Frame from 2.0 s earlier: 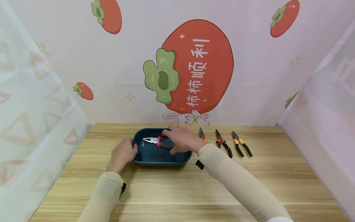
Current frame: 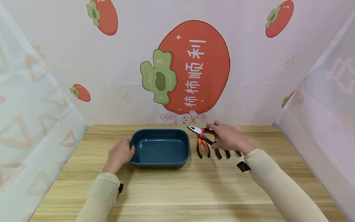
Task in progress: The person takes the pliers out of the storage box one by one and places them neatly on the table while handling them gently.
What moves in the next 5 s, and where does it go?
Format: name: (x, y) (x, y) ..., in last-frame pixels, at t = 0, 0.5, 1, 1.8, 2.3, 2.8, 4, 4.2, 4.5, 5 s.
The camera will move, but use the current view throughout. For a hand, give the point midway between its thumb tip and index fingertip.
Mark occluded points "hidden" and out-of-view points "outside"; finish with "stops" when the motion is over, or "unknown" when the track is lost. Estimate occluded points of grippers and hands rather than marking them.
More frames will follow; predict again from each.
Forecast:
red and black combination pliers: (202, 134) (215, 132) (228, 132) (247, 133) (252, 134) (253, 136) (254, 139) stops
right hand: (206, 139) (219, 138) (231, 137) (249, 138) (254, 140) (254, 143) (255, 148) stops

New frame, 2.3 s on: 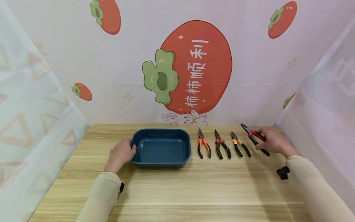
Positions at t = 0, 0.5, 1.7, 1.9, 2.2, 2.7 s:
red and black combination pliers: (253, 135) (255, 137) (255, 140) stops
right hand: (255, 141) (255, 144) (256, 149) stops

